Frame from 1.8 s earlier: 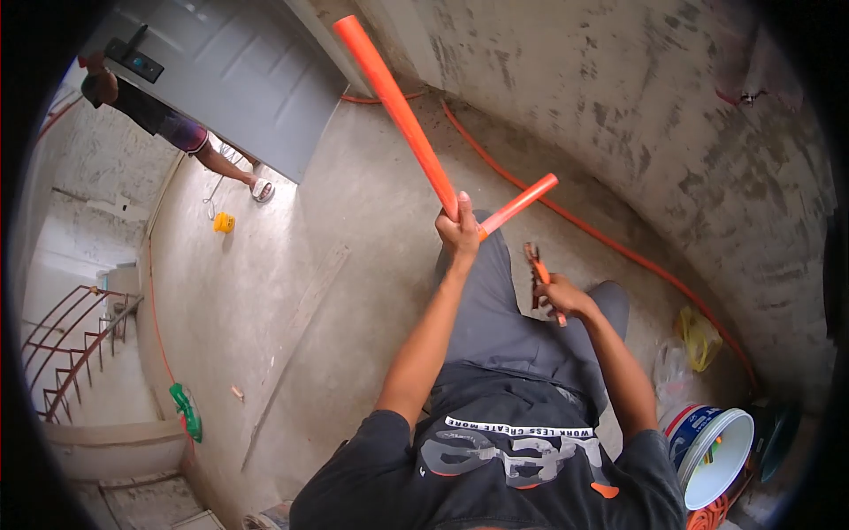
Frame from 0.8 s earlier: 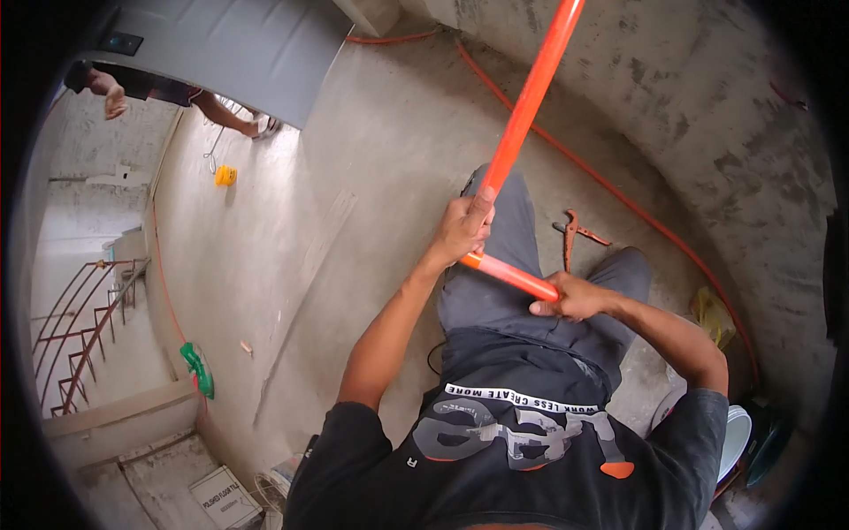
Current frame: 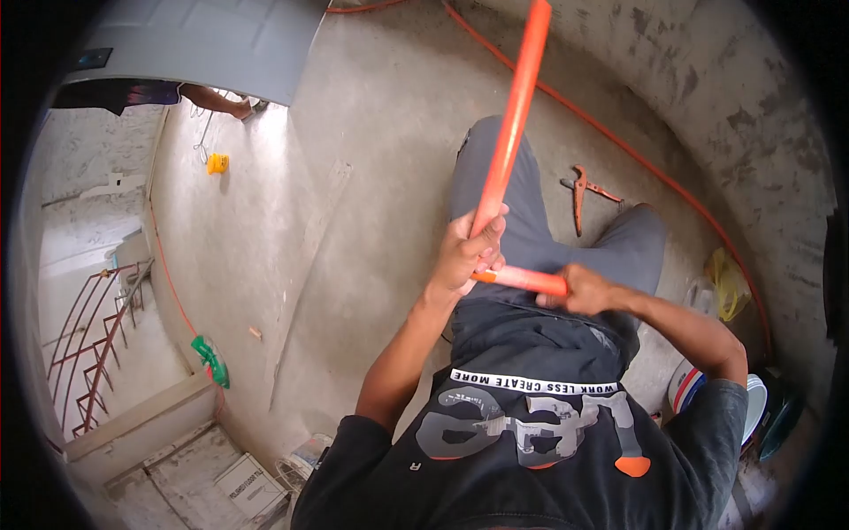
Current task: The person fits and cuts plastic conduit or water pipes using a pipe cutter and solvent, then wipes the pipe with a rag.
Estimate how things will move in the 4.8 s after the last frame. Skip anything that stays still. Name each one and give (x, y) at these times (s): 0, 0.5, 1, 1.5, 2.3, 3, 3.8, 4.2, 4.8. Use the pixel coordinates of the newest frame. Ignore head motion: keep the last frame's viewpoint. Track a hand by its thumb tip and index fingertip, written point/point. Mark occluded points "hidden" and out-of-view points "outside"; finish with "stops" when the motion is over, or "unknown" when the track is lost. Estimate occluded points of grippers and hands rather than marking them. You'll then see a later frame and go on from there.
long orange pipe with elbow fitting: (511, 132) (480, 120) (433, 130) (526, 130) (469, 262) (476, 357) (469, 238) (404, 212) (444, 205)
short orange pipe: (541, 282) (540, 243) (535, 234) (543, 284) (554, 261) (552, 337) (534, 286) (513, 207) (500, 248)
left hand: (503, 222)/(511, 216) (499, 195)/(493, 187) (483, 209)/(470, 194) (511, 234)/(509, 218) (497, 285)/(475, 226) (483, 383)/(458, 362) (498, 263)/(492, 229) (479, 147)/(471, 165) (457, 156)/(449, 177)
right hand: (544, 304)/(560, 304) (555, 245)/(553, 238) (544, 225)/(562, 227) (543, 315)/(568, 315) (577, 280)/(589, 269) (578, 357)/(602, 335) (534, 326)/(566, 322) (514, 238)/(528, 241) (504, 290)/(529, 307)

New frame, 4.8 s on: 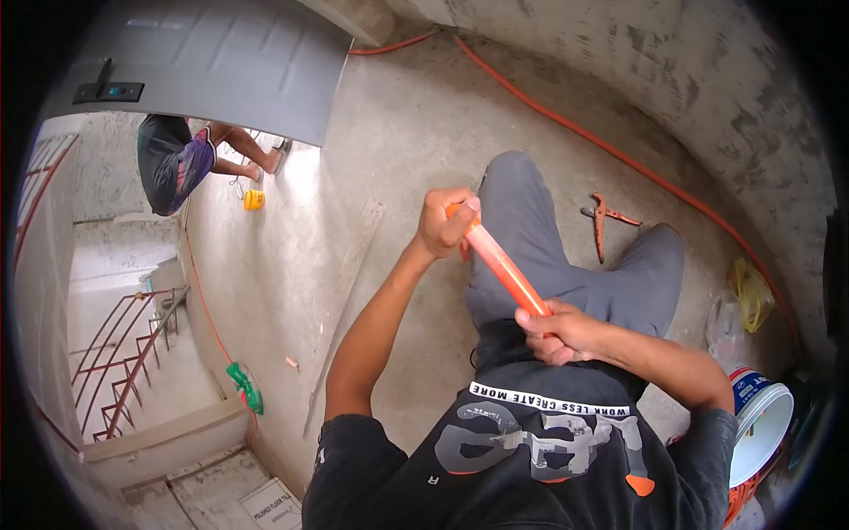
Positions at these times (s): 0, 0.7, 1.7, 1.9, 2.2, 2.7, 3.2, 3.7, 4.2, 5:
long orange pipe with elbow fitting: (463, 245) (491, 278) (447, 231) (431, 224) (426, 263) (447, 231) (420, 248) (442, 201) (385, 383) (408, 146)
short orange pipe: (515, 281) (533, 349) (548, 282) (539, 234) (552, 308) (558, 233) (551, 309) (553, 221) (540, 237) (546, 292)
left hand: (472, 200)/(468, 219) (507, 283)/(495, 289) (518, 233)/(500, 244) (501, 192)/(494, 207) (522, 264)/(494, 268) (524, 201)/(520, 208) (518, 269)/(495, 268) (520, 185)/(513, 192) (479, 179)/(466, 194) (489, 228)/(487, 247)
right hand: (519, 319)/(544, 334) (553, 396)/(566, 395) (548, 314)/(575, 318) (548, 249)/(559, 251) (559, 341)/(568, 333) (563, 243)/(568, 230) (580, 349)/(588, 343) (563, 229)/(569, 233) (556, 256)/(571, 251) (541, 309)/(565, 314)

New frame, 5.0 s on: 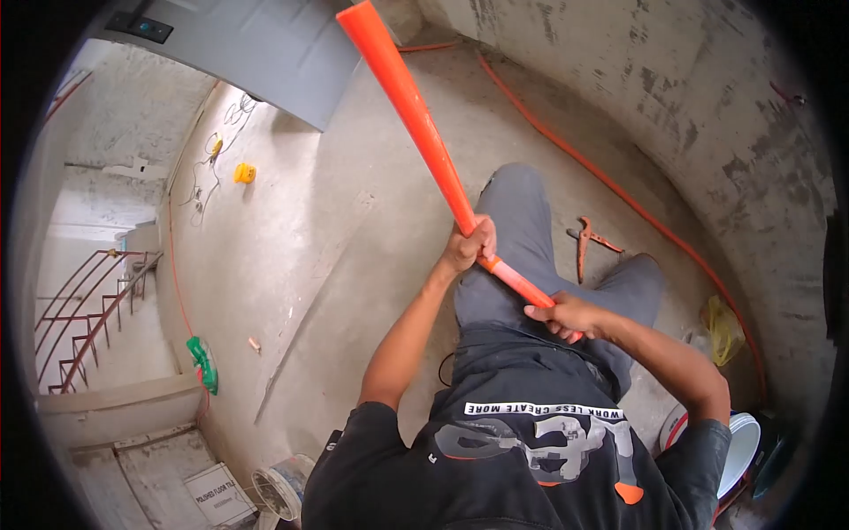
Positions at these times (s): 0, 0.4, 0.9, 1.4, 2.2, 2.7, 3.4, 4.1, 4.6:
long orange pipe with elbow fitting: (424, 135) (467, 126) (480, 134) (484, 207) (494, 226) (437, 274) (448, 268) (456, 269) (462, 366)
short orange pipe: (533, 294) (530, 281) (530, 249) (552, 222) (539, 254) (528, 226) (553, 219) (542, 231) (555, 359)
left hand: (489, 225)/(482, 244) (501, 209)/(492, 236) (492, 187)/(481, 201) (468, 219)/(442, 189) (500, 206)/(491, 223) (480, 179)/(473, 212) (479, 188)/(491, 210) (466, 169)/(482, 209) (492, 334)/(518, 328)
right hand: (526, 311)/(548, 319) (531, 310)/(548, 315) (562, 261)/(567, 254) (563, 237)/(570, 233) (549, 283)/(570, 290) (550, 246)/(557, 242) (588, 219)/(598, 217) (571, 251)/(577, 250) (575, 395)/(589, 376)

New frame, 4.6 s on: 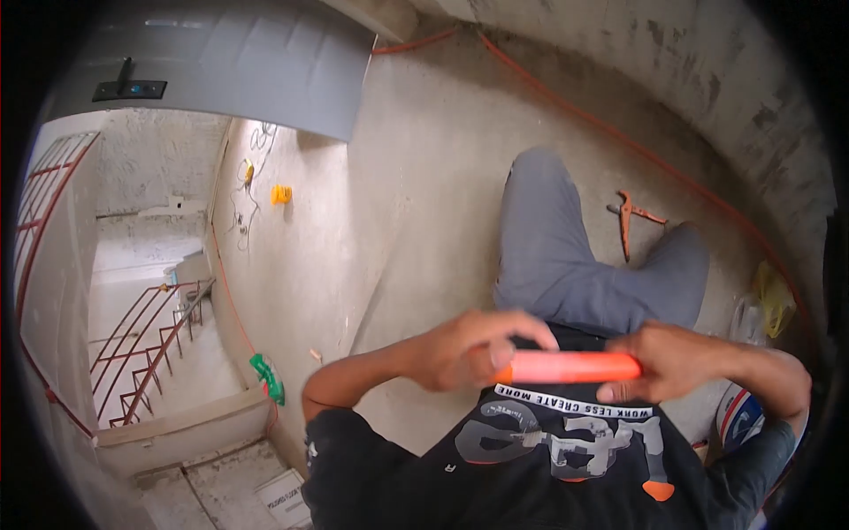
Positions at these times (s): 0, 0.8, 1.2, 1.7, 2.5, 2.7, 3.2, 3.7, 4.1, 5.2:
long orange pipe with elbow fitting: (503, 368) (456, 290) (452, 293) (439, 284) (480, 322) stops
short orange pipe: (584, 367) (582, 281) (602, 261) (584, 287) (566, 236) (539, 240) (510, 243) (526, 187) (568, 196) (574, 205)
orange-handled pipe cutter: (626, 213) (626, 213) (626, 213) (626, 213) (626, 213) (626, 213) (625, 213) (627, 213) (625, 243) hidden
left hand: (509, 352)/(544, 337) (435, 250)/(490, 265) (382, 226)/(437, 231) (430, 215)/(448, 235) (519, 228)/(526, 213) (530, 211)/(548, 207) (514, 220)/(531, 218) (541, 190)/(528, 170) (585, 197)/(574, 191) (583, 211)/(575, 206)
right hand: (606, 402)/(625, 377) (585, 295)/(592, 290) (601, 301)/(612, 290) (605, 302)/(585, 334) (577, 255)/(562, 270) (598, 203)/(603, 201) (621, 240)/(647, 206) (633, 247)/(611, 208) (622, 283)/(607, 229) unknown

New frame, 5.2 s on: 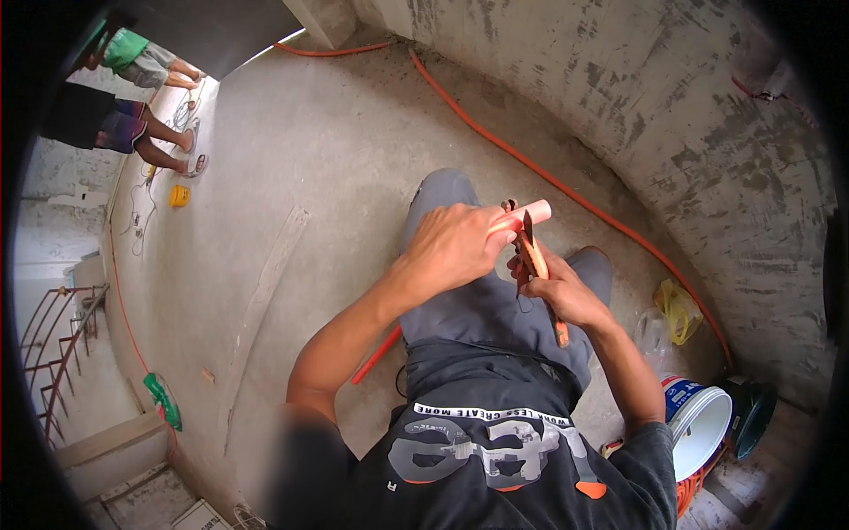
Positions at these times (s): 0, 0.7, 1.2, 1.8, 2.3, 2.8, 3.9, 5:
short orange pipe: (494, 227) (493, 226) (494, 223) (483, 222) (492, 219) (489, 239) (517, 209) (480, 139)
orange-handled pipe cutter: hidden (534, 260) (535, 261) (523, 250) (557, 257) (559, 288) (571, 256) (519, 166)
left hand: (503, 233)/(494, 228) (505, 234)/(494, 225) (507, 232)/(494, 225) (475, 228)/(472, 219) (459, 275)/(419, 222) (419, 237)/(435, 267) (480, 169)/(482, 208) (431, 109)/(438, 133)

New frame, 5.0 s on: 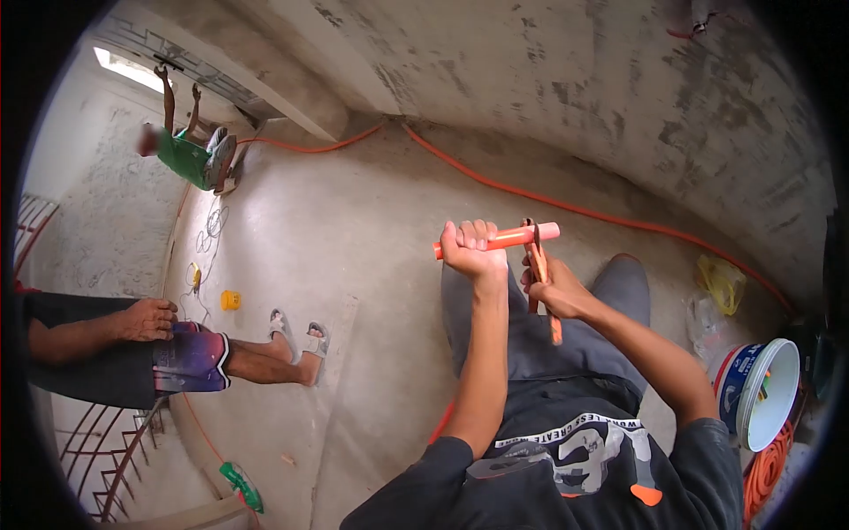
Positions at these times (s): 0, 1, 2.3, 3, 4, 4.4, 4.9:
short orange pipe: (499, 240) (513, 254) (513, 254) (523, 276) (391, 311) (413, 357) (423, 374)
orange-handled pipe cutter: (539, 268) (550, 289) (554, 287) (576, 305) (584, 284) (564, 278) hidden
left hand: (447, 223)/(460, 246) (460, 231)/(468, 258) (466, 235)/(478, 266) (486, 270)/(488, 294) (370, 301)/(373, 297) (417, 356)/(399, 350) (438, 374)/(418, 367)
right hand: (530, 293)/(523, 271) (543, 310)/(535, 289) (548, 308)/(535, 292) (580, 331)/(555, 319) (577, 296)/(583, 269) (555, 283)/(565, 266) (571, 282)/(575, 267)

